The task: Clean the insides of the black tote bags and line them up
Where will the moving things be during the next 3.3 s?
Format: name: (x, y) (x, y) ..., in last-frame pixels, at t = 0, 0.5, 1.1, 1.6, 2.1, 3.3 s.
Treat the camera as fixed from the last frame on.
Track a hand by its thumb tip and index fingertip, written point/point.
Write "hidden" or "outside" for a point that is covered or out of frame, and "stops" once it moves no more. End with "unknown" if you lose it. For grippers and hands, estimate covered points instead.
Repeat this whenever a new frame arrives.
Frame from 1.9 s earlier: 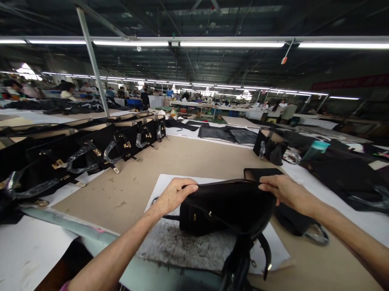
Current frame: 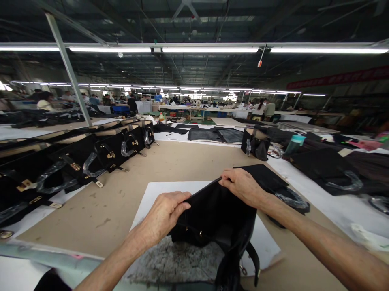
black tote bag: (218, 222) (226, 222) (228, 222) (225, 218) (222, 214) (220, 215)
left hand: (188, 203)/(192, 203) (216, 191)/(218, 186) (223, 186)/(224, 182) (226, 182)/(223, 182) (228, 179)/(223, 181) (193, 190)/(189, 200)
right hand: (223, 181)/(229, 188) (226, 181)/(232, 187) (230, 180)/(231, 183) (245, 187)/(249, 193) (238, 181)/(242, 187) (223, 175)/(230, 183)

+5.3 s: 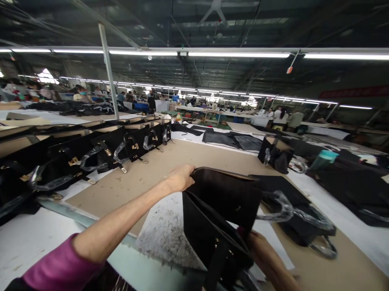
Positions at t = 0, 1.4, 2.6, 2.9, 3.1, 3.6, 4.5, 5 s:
black tote bag: (220, 220) (216, 216) (220, 210) (222, 213) (221, 212) (221, 212) (221, 215) (221, 216)
left hand: (193, 183)/(195, 180) (218, 178)/(215, 181) (206, 188)/(205, 171) (212, 185)/(214, 184) (215, 180)/(212, 184) (218, 180)/(214, 186) (215, 178)/(210, 184) (215, 179)/(207, 184)
right hand: (242, 227)/(238, 230) (247, 190)/(244, 187) (238, 181)/(237, 183) (243, 184)/(241, 185) (242, 183)/(240, 185) (226, 179)/(227, 185) (222, 180)/(225, 185) (252, 189)/(255, 198)

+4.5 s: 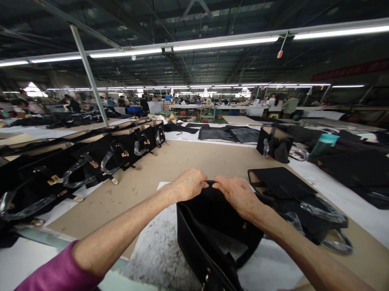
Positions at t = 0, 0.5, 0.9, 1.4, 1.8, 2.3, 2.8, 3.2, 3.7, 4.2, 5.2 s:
black tote bag: (218, 228) (217, 230) (233, 238) (250, 249) (254, 251) (215, 243) (218, 241) (222, 240) (222, 238) (220, 236) (213, 232)
left hand: (207, 184)/(203, 191) (207, 185)/(199, 191) (223, 186)/(215, 191) (219, 191)/(210, 169) outside/(193, 234) (165, 203)/(176, 187) (195, 211)/(209, 196) (211, 206)/(211, 203) (219, 207)/(218, 210) (218, 196)/(218, 201) (212, 193)/(214, 190)
right hand: (216, 184)/(220, 190) (251, 192)/(256, 201) (281, 216)/(282, 220) (247, 206)/(238, 185) (207, 192)/(202, 191) (231, 197)/(235, 204) (231, 202)/(231, 206) (235, 210)/(232, 208) (234, 208)/(238, 211) (229, 198)/(237, 208) (220, 195)/(219, 199)

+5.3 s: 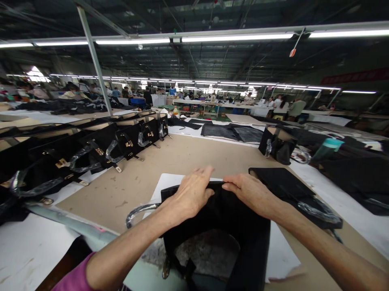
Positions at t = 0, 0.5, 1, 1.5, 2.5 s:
black tote bag: (219, 221) (219, 228) (219, 228) (218, 229) (216, 231)
left hand: (210, 190)/(213, 176) (198, 193)/(197, 191) (198, 190)/(196, 196) (170, 197)/(172, 202) (179, 194)/(178, 202)
right hand: (225, 186)/(228, 193) (225, 188)/(230, 197) (210, 188)/(214, 195) (207, 187)/(214, 194) (192, 189)/(201, 199)

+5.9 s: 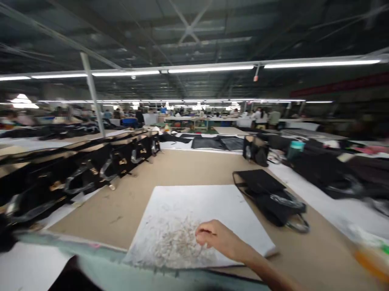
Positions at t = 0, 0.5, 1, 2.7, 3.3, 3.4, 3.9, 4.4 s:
black tote bag: (269, 196) (268, 194) (268, 188) (207, 194) (183, 208) (180, 211) (181, 215) (184, 217)
right hand: (201, 236)/(198, 245) (292, 209)/(283, 201) (270, 156)/(269, 154) unknown

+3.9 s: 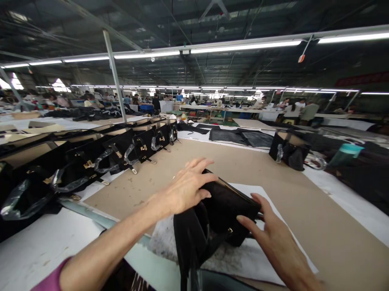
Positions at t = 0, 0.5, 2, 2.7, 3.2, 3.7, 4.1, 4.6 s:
black tote bag: (210, 218) (217, 216) (221, 213) (228, 211) (222, 211) (222, 209) (218, 211) (216, 209)
left hand: (208, 195)/(219, 185) (201, 187)/(212, 181) (204, 180)/(199, 183) (204, 180)/(200, 182) (204, 179)/(199, 180) stops
right hand: (243, 215)/(251, 195) (249, 211)/(243, 200) (258, 210)/(244, 195) (258, 198)/(255, 195) (256, 193)/(252, 189) (246, 187)/(244, 186) (233, 181)/(232, 184) (220, 177)/(221, 182)

